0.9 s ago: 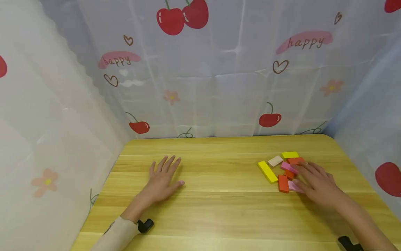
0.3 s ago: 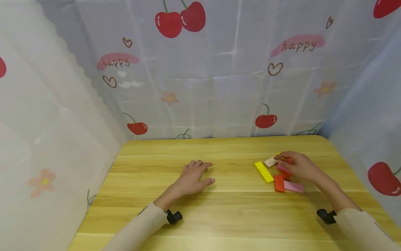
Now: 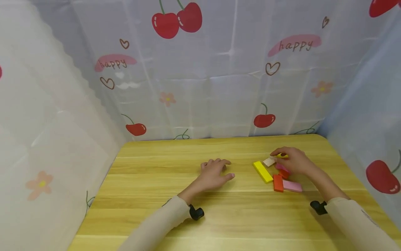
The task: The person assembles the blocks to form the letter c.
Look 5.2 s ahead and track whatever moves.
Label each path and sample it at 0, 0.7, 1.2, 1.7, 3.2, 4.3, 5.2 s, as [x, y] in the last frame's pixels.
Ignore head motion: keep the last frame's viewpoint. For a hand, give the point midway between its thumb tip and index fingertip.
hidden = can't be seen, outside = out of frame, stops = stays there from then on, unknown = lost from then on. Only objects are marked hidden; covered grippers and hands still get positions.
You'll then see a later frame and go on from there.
long yellow block: [263, 172] [263, 172] [263, 171] [263, 171] [234, 180] [207, 182] [195, 183]
beige wooden block: [269, 161] [269, 161] [269, 162] [269, 161] [259, 160] [241, 160] [227, 161]
left hand: [235, 169] [259, 167] [263, 168] [263, 169] [236, 176] [209, 178] [197, 179]
right hand: [274, 159] [270, 158] [272, 158] [273, 158] [263, 158] [246, 159] [232, 158]

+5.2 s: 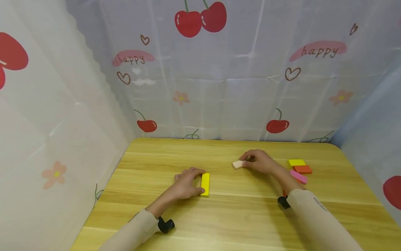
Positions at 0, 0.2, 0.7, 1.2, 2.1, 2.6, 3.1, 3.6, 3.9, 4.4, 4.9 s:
beige wooden block: [239, 164] [236, 164] [231, 164] [225, 164] [217, 165] [212, 166] stops
right hand: [244, 162] [240, 161] [235, 161] [229, 161] [220, 162] [215, 163] [212, 164] [211, 164] [211, 164] [227, 164] [257, 174]

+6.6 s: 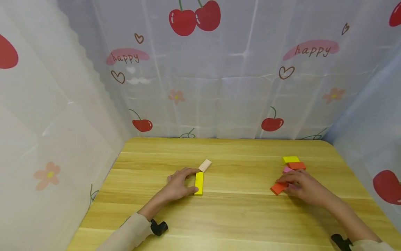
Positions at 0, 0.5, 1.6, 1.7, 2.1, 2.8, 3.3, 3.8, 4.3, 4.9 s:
red-orange block: [279, 188] [273, 184] [259, 174] [258, 174] [254, 171] [249, 170] [245, 167] [241, 165] [236, 163] [230, 161]
right hand: [282, 185] [276, 183] [264, 174] [262, 173] [258, 171] [253, 168] [249, 166] [246, 164] [240, 162] [234, 160]

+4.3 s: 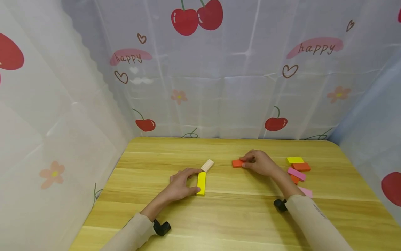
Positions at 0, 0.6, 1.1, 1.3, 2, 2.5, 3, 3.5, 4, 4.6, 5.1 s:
red-orange block: [239, 163] [232, 161] [228, 160] [227, 159] [222, 158] stops
right hand: [243, 162] [237, 159] [233, 158] [231, 158] [226, 157] [224, 157] [223, 157] [223, 157] [225, 155] [247, 162] [279, 165]

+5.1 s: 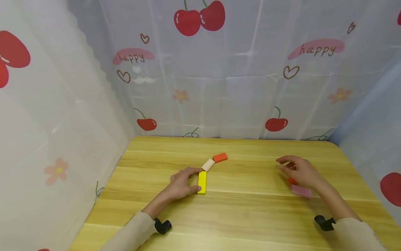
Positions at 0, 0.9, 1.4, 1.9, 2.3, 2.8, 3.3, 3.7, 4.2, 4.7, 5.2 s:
red-orange block: [300, 167] [300, 167] [298, 167] [292, 164] [286, 163] [281, 162] [275, 160] [270, 160] [265, 158] [261, 158] [256, 157]
right hand: [279, 165] [306, 168] [304, 167] [296, 165] [291, 164] [285, 163] [279, 161] [274, 160] [270, 158] [265, 158] [260, 157]

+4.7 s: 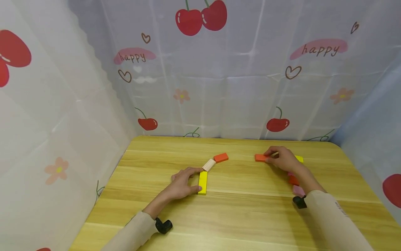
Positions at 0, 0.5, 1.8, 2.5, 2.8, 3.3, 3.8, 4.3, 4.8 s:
red-orange block: [262, 158] [257, 157] [245, 156] [239, 156] [237, 155] stops
right hand: [266, 158] [261, 158] [250, 156] [244, 156] [242, 156] [240, 156] [239, 156] [239, 154] [246, 158]

